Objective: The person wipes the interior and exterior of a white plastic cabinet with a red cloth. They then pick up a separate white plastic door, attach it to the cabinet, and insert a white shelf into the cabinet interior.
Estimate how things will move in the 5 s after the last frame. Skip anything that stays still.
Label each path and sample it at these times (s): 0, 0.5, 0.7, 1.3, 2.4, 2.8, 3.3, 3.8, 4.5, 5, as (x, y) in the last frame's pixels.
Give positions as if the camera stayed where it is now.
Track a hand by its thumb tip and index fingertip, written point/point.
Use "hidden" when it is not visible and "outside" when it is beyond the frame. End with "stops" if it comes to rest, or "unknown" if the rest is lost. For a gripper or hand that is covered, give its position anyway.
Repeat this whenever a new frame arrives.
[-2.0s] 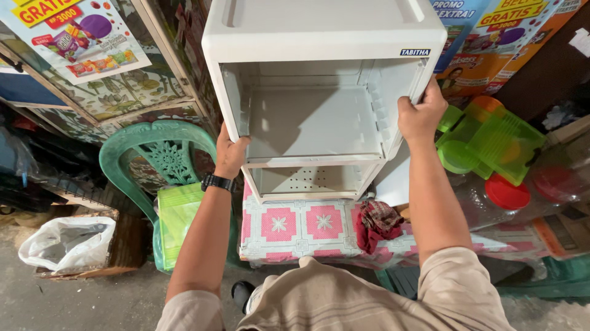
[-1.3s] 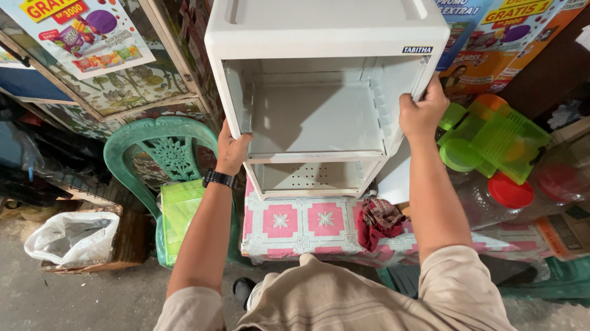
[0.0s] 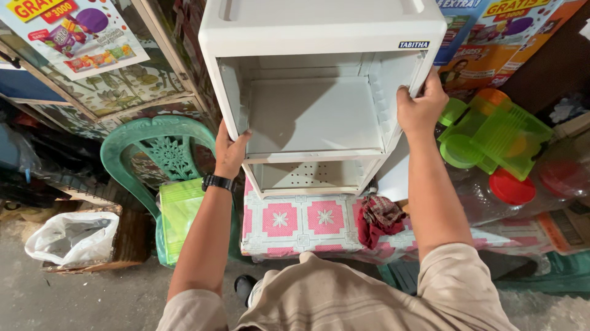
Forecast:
red cloth: (379, 220) (379, 220) (379, 220) (378, 205) (318, 186) (318, 189) (327, 196) (332, 200) (331, 211) (331, 211)
white plastic door panel: (395, 177) (395, 177) (395, 177) (395, 177) (395, 177) (395, 177) (395, 177) (395, 177) (395, 177) (406, 155)
left hand: (248, 132)/(238, 112) (249, 152)/(241, 138) (248, 154)/(240, 140) (253, 174)/(253, 181) (313, 191)/(318, 190) (313, 191)/(317, 186) (315, 206)/(319, 196) (299, 199)/(301, 198) (292, 192)/(292, 195) (296, 193)/(295, 197)
right hand: (404, 85)/(420, 58) (385, 122)/(393, 111) (375, 136)/(386, 129) (356, 213)/(362, 197) (323, 201)/(323, 184) (315, 214)/(324, 184) (336, 201)/(331, 194) (335, 202)/(337, 195) (417, 179)/(440, 171) (422, 174)/(436, 169)

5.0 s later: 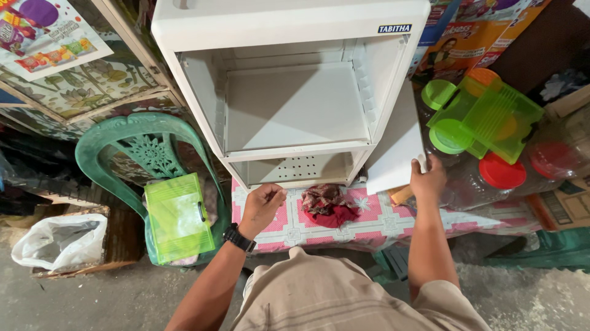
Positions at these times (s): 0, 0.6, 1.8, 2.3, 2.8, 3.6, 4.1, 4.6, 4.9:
white upper cabinet section with Tabitha label: (294, 64) (294, 64) (294, 64) (294, 64) (294, 64) (294, 64) (294, 64) (285, 51) (285, 57)
white plastic door panel: (397, 145) (399, 152) (418, 281) (312, 318) (282, 267) (325, 157) (339, 171) (345, 207) (352, 215)
left hand: (284, 191)/(283, 195) (282, 194)/(282, 197) (272, 238)/(269, 217) (210, 298)/(220, 295) (185, 281)/(196, 278) (195, 169)/(190, 159) (218, 137)/(196, 123) (224, 143)/(210, 134) (221, 137)/(216, 135)
right hand: (414, 161)/(428, 156) (428, 162)/(428, 154) (546, 303)/(555, 297) (433, 285)/(431, 276) (395, 328)/(351, 295) (356, 205)/(347, 191) (370, 212)/(364, 198) (378, 229)/(370, 213) (379, 236)/(373, 227)

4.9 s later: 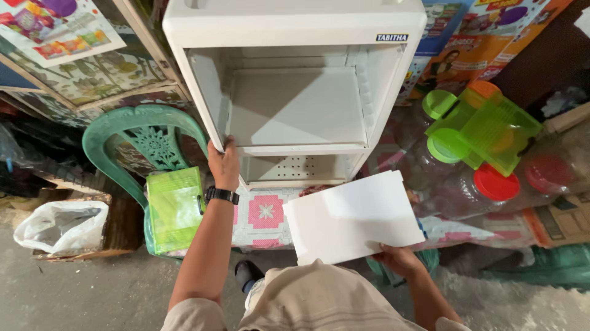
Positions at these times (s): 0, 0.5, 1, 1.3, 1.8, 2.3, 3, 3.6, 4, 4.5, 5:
red cloth: hidden hidden hidden hidden (325, 196) (265, 220) (223, 255) (224, 266) (354, 243) (360, 207) hidden
white plastic door panel: (353, 220) (344, 203) (321, 211) (290, 207) (253, 225) (260, 245) (250, 267) (245, 272) (252, 272) (295, 240) (327, 221)
left hand: (230, 138)/(225, 136) (232, 126)/(229, 124) (263, 205)/(259, 200) (232, 203)/(234, 204) (191, 226)/(195, 225) (210, 231)/(217, 227) (179, 258)/(193, 259) (176, 267)/(181, 280) (181, 253)/(192, 257) (229, 211)/(238, 212) (278, 203)/(266, 199)
right hand: (379, 242)/(373, 232) (364, 227)/(361, 219) (354, 233)/(346, 224) (327, 226)/(324, 211) (330, 205)/(329, 195) (271, 244)/(268, 217) (198, 304)/(197, 288) (204, 324)/(200, 305) (344, 244)/(355, 239) (360, 202)/(372, 194) (376, 194)/(379, 199)

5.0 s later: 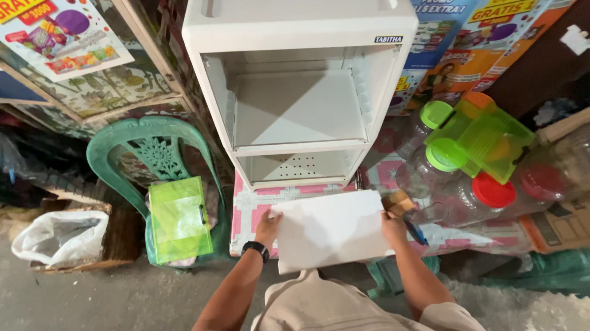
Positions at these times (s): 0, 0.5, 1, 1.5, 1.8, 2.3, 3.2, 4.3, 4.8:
white upper cabinet section with Tabitha label: (299, 64) (299, 64) (305, 62) (311, 58) (306, 54) (290, 20) (178, 175) (243, 243) (250, 236)
white plastic door panel: (330, 230) (333, 217) (338, 225) stops
left hand: (282, 211)/(270, 207) (244, 191)/(229, 184) (241, 141)/(219, 124) (236, 137)/(228, 121) (228, 133)/(219, 118) (193, 130)/(179, 115) outside (161, 276)/(155, 257) (172, 269)/(166, 249)
right hand: (380, 204)/(382, 209) (378, 205)/(382, 208) (378, 183)/(398, 173) (369, 119)/(376, 114) (381, 116)/(383, 112) (388, 112)/(391, 99) (320, 252)/(316, 237) (310, 273)/(319, 272) (378, 181)/(387, 176)

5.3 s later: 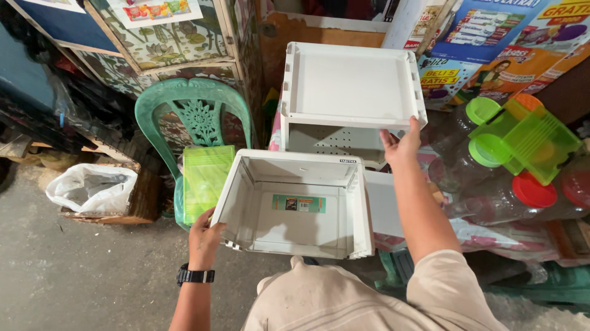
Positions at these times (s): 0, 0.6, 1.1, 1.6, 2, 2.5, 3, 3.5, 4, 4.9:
white upper cabinet section with Tabitha label: (295, 202) (305, 199) (311, 191) (326, 169) (324, 164) (313, 167) (305, 175) (318, 183) (272, 188) (272, 188)
white lower cabinet section with perforated back: (350, 104) (335, 76) (331, 67) stops
white plastic door panel: (382, 202) (382, 202) (382, 202) (382, 202) (387, 206) (401, 205) (446, 193) (491, 181) (338, 205) (319, 187)
left hand: (224, 224)/(216, 207) (235, 219)/(228, 204) (245, 211)/(237, 198) (264, 188)/(254, 177) (266, 183)/(258, 171) (244, 180)/(241, 170) (241, 189)/(235, 177) (266, 193)/(253, 177) (259, 197)/(265, 176) (272, 241)/(280, 235)
right hand: (415, 117)/(404, 122) (384, 88)/(384, 84) (385, 65)/(373, 68) (403, 191)/(417, 184) (413, 204)/(425, 199) (448, 204)/(446, 207) (511, 211)/(511, 208) (589, 233)/(587, 223) (471, 208)/(472, 207) (367, 213)/(381, 197)

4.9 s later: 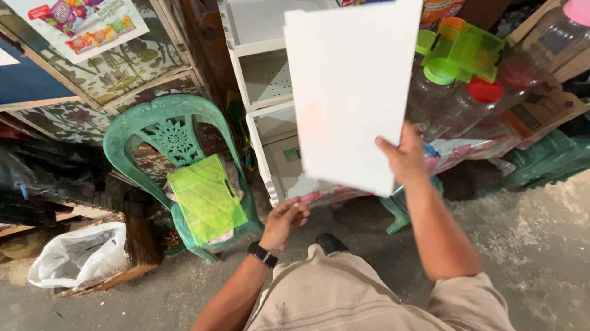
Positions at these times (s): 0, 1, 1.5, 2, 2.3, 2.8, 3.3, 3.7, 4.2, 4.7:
white upper cabinet section with Tabitha label: (284, 156) (284, 156) (284, 156) (284, 156) (284, 156) (317, 143) stops
white plastic door panel: (350, 97) (345, 80) (335, 75) (330, 61) (317, 38) (330, 71) (333, 76) (331, 75) (326, 81) (327, 92)
left hand: (297, 204)/(301, 198) (265, 146)/(248, 120) (266, 133)/(269, 121) (255, 114)/(258, 108) (247, 114)/(214, 100) (255, 162)/(243, 146) (250, 157)/(244, 141) (252, 157)/(244, 140) (254, 161)/(244, 140) (268, 167)/(252, 137)
right hand: (377, 137)/(383, 119) (362, 111)/(360, 96) (336, 107)/(339, 98) (340, 74)/(352, 50) (338, 66)/(352, 57) (339, 87)/(352, 77) (340, 89)/(350, 75) (336, 84)/(345, 69) (336, 85)/(342, 71) (331, 96)/(337, 83)

